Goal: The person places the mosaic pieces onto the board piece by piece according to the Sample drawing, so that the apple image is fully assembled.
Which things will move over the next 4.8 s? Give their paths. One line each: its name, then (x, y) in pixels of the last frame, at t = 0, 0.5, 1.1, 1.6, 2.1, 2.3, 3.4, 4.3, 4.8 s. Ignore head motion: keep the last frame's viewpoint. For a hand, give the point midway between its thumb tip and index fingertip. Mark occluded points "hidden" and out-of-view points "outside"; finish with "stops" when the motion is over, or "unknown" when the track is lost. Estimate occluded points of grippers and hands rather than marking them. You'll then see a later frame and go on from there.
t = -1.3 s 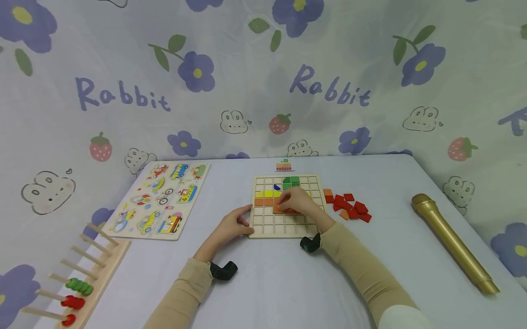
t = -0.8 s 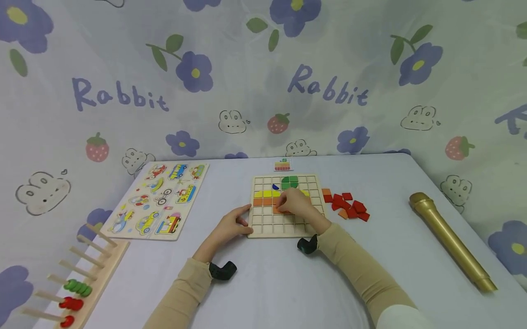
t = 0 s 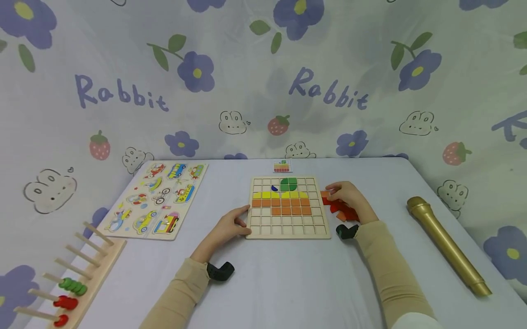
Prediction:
orange square tile: (325, 194) (325, 193) (295, 192) (266, 209) stops
orange square tile: (341, 216) (341, 216) (341, 216) (341, 216) (341, 216) (341, 216) (339, 216) (298, 197) (257, 210)
right hand: (323, 194) (324, 194) (292, 191) (262, 209) (277, 205) (310, 205) (336, 220) (289, 203) (251, 208)

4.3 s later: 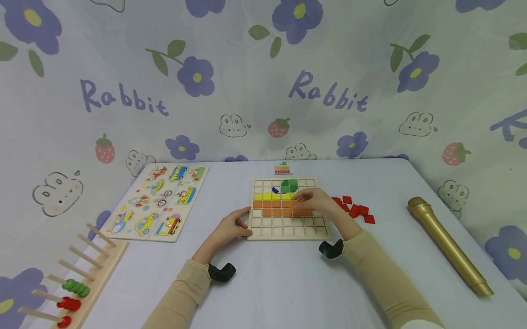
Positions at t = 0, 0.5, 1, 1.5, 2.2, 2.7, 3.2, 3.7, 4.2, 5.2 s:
orange square tile: (298, 198) (257, 211) stops
red square tile: (327, 203) (327, 203) (327, 203) (327, 203) (318, 198) (257, 218) stops
red square tile: (347, 199) (347, 199) (347, 199) (347, 199) (347, 199) (347, 199) (347, 199) (347, 199) (347, 199) (291, 200)
right hand: (289, 204) (252, 210) (253, 210) (313, 197) (311, 198) (250, 218) (250, 221) (300, 195) (344, 199) (288, 199)

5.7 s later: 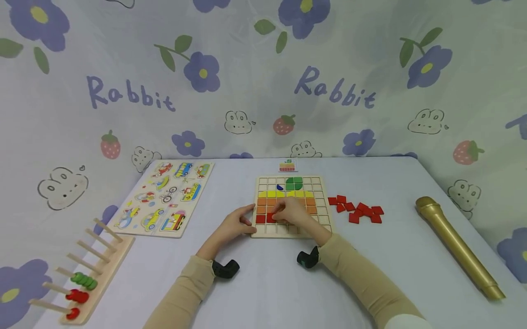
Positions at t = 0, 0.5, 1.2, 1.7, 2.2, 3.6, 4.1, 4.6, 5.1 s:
red square tile: (341, 199) (341, 199) (343, 199) (323, 194) (283, 216) stops
red square tile: (333, 201) (333, 201) (333, 201) (333, 201) (333, 201) (334, 201) (303, 206) (292, 219) (292, 219)
right hand: (267, 217) (283, 208) (338, 201) (321, 194) (281, 215) (331, 202) (301, 205) (288, 218) (317, 203)

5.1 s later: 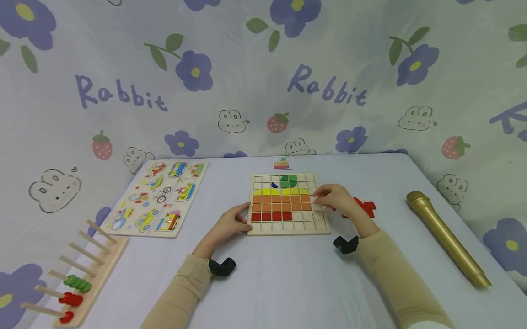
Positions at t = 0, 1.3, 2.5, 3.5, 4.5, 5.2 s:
red square tile: hidden (307, 211) (298, 216) stops
red square tile: (370, 206) (370, 206) (369, 204) (314, 210) (308, 216) (308, 216)
right hand: (312, 200) (304, 209) (365, 204) (312, 208) (352, 199) (352, 200)

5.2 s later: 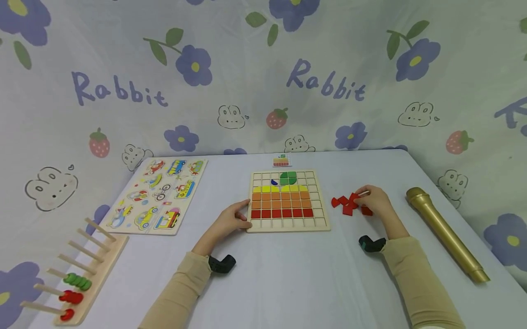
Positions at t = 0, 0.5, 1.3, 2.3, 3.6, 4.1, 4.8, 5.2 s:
red square tile: (354, 197) (317, 195) (330, 191) (329, 192) hidden (330, 192) (281, 206) (268, 222)
red quarter-circle tile: (335, 202) (335, 202) (335, 202) (280, 205) (256, 223) stops
right hand: (352, 197) (316, 194) (329, 191) (273, 206) (313, 191) (327, 193) (278, 204) (263, 222)

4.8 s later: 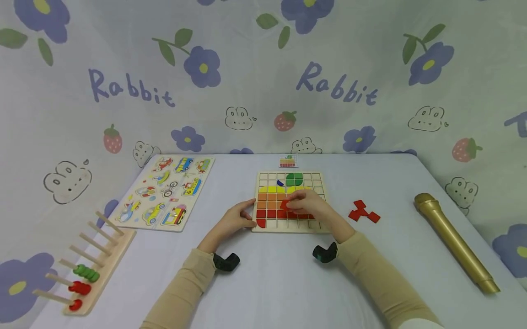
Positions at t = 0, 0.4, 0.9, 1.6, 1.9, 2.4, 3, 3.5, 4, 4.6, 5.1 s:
red square tile: (286, 206) (273, 221) stops
red square tile: (360, 204) (360, 204) (360, 204) (359, 204) (360, 203) (310, 204) (282, 223) stops
red square tile: (374, 218) (374, 218) (374, 218) (374, 218) (374, 218) (374, 218) (374, 218) (374, 218) (374, 218) (369, 208) (305, 214)
right hand: (283, 204) (268, 222) (276, 214) (354, 200) (353, 202) (305, 203) (277, 224) (320, 205) (370, 214) (362, 210) (302, 212)

